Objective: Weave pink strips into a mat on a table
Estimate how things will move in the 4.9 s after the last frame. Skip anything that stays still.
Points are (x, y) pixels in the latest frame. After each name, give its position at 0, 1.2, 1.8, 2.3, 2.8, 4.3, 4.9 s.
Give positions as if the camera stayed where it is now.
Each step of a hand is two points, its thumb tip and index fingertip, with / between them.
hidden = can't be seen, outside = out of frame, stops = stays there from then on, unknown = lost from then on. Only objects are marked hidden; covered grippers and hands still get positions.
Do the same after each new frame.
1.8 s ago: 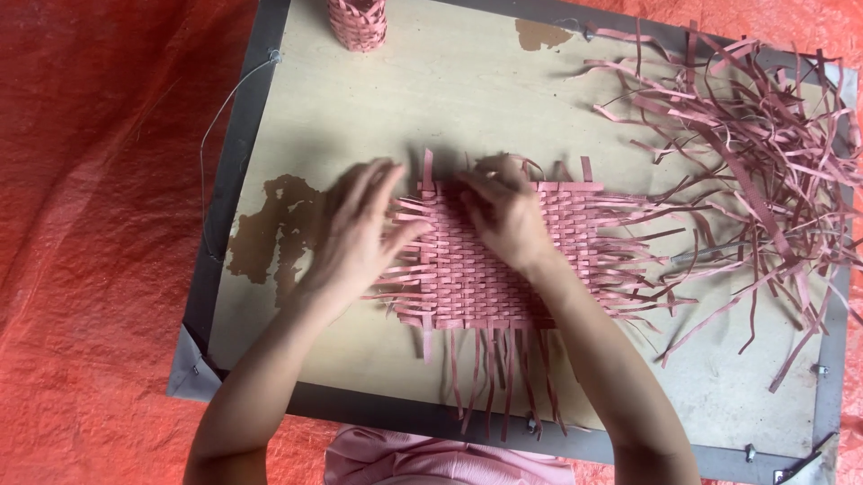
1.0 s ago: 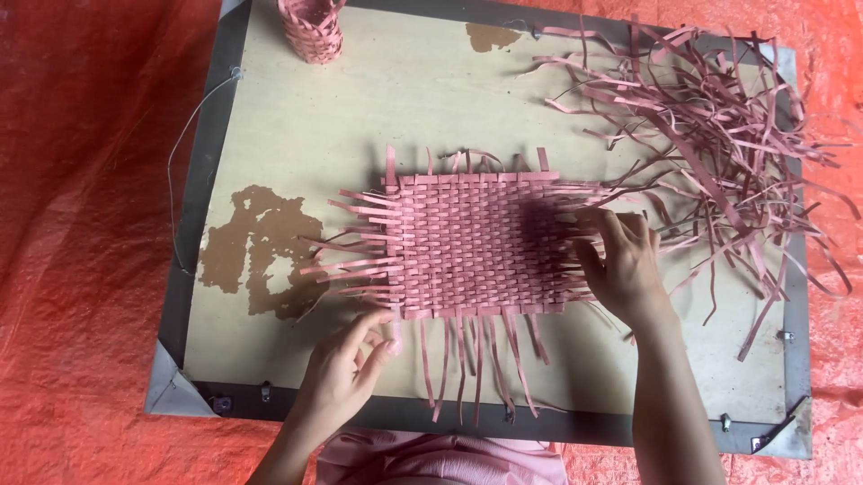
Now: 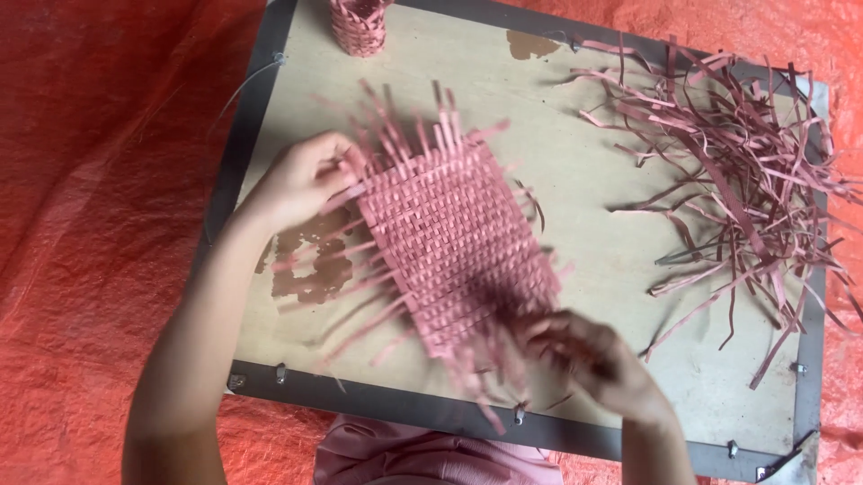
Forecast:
pink woven mat: (457, 247) (439, 256) stops
left hand: (354, 181)/(365, 168) (419, 225)/(414, 176) (426, 216)/(412, 183) (424, 212)/(415, 179) (428, 213)/(417, 182) (424, 217)/(439, 185) (430, 219)/(440, 185)
right hand: (544, 363)/(520, 327) (441, 207)/(446, 173) (442, 214)/(439, 181) (455, 205)/(463, 173) (454, 208)/(464, 182) (450, 171)/(440, 156) (449, 153)/(434, 138)

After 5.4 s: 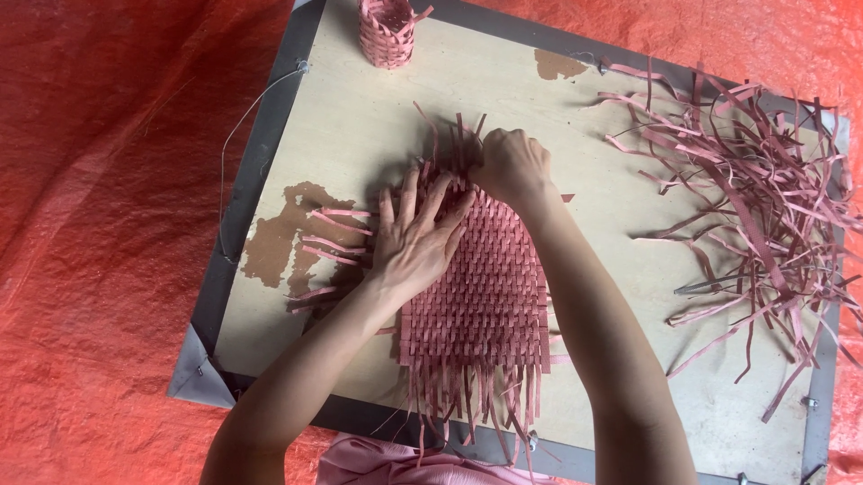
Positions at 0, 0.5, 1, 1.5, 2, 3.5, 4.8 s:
right hand: (474, 175)/(488, 168) (472, 179)/(475, 175) (486, 252)/(471, 249) (485, 259)/(478, 254) (509, 265)/(502, 250) (487, 216)/(489, 218) (490, 227)/(491, 224)

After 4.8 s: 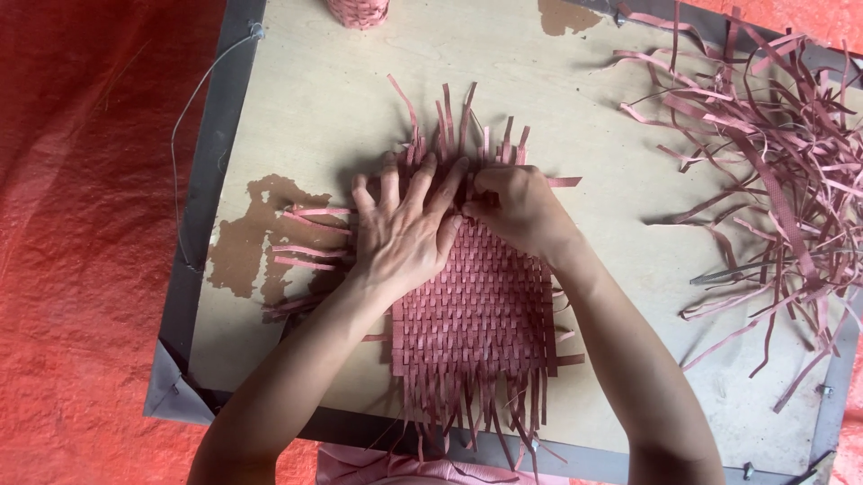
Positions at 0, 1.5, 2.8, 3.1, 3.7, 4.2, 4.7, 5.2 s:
left hand: (453, 218)/(461, 166) (454, 217)/(472, 182) (457, 222)/(469, 187) (456, 223)/(468, 186) (455, 222)/(469, 185) (455, 223)/(469, 186) (454, 221)/(467, 188) (457, 218)/(473, 182)
right hand: (474, 204)/(474, 201) (497, 266)/(499, 262) (497, 260)/(497, 249) (496, 262)/(491, 249) (494, 256)/(499, 255) (489, 254)/(484, 243) (480, 228)/(475, 224) (481, 220)/(477, 217)

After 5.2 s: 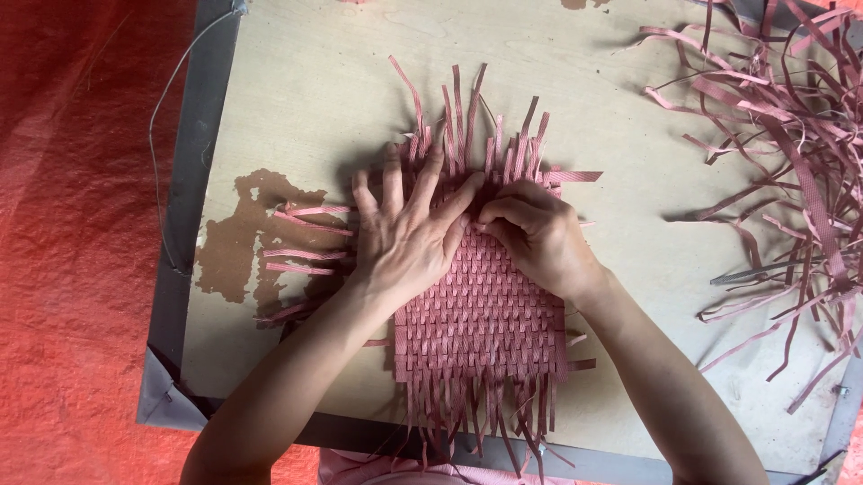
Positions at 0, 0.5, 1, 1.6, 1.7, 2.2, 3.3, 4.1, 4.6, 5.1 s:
right hand: (487, 222)/(482, 219) (481, 231)/(474, 228) (483, 231)/(480, 227) (479, 233)/(479, 231) (481, 233)/(481, 231) (483, 237)/(480, 234) (486, 223)/(486, 221) (490, 225)/(487, 221) (487, 252)/(480, 241) (497, 274)/(493, 273)

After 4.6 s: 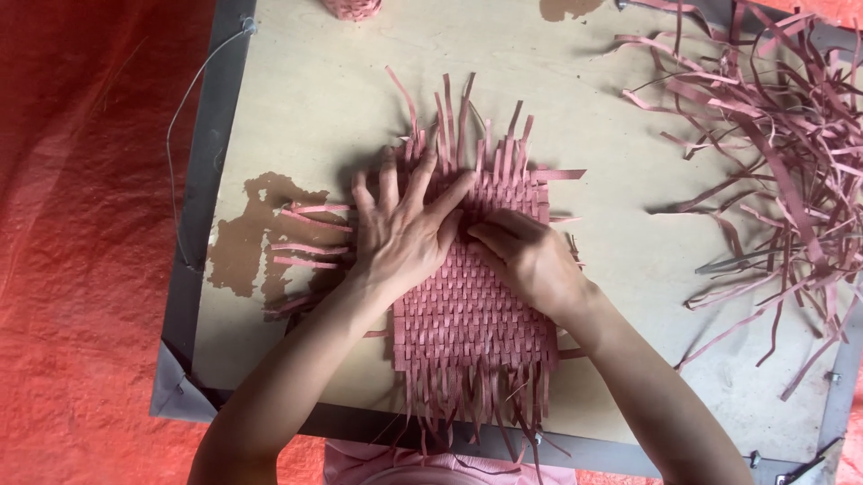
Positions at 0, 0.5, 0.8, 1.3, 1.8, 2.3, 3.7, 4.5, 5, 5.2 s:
left hand: (453, 216)/(471, 175) (454, 214)/(469, 177) (462, 221)/(469, 178) (459, 233)/(467, 181) (465, 229)/(466, 183) (456, 231)/(466, 183) (455, 223)/(466, 184) stops
right hand: (477, 246)/(470, 236) (487, 266)/(483, 266) (487, 257)/(482, 253) (466, 271)/(449, 269) (469, 262)/(458, 251) (469, 262)/(467, 254) (476, 277)/(479, 249) (462, 258)/(456, 253) (464, 250)/(467, 245) (478, 247)/(466, 246)

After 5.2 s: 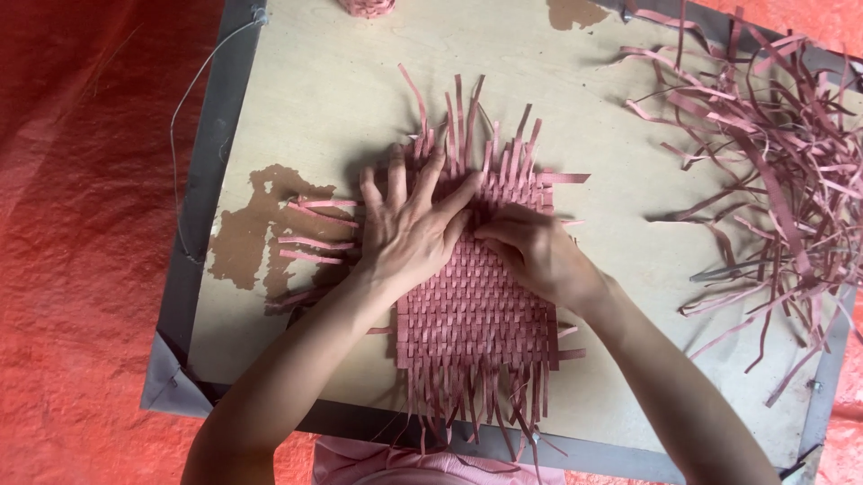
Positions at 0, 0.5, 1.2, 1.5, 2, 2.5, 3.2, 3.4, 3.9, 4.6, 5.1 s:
left hand: (463, 214)/(478, 179) (464, 212)/(479, 176) (462, 206)/(480, 173) (463, 206)/(476, 180) (459, 208)/(480, 174) (461, 206)/(479, 173) (463, 206)/(479, 178) (461, 206)/(479, 177) (465, 208)/(475, 182) (392, 174)/(406, 134) (415, 163)/(426, 153)
right hand: (486, 243)/(474, 241) (498, 250)/(476, 229) (483, 251)/(468, 234) (479, 241)/(482, 236) (488, 268)/(480, 257) (489, 267)/(491, 269) (488, 287)/(481, 282) (482, 288)/(475, 281) (489, 257)/(483, 235) (479, 230)/(476, 204) (509, 229)/(510, 204)

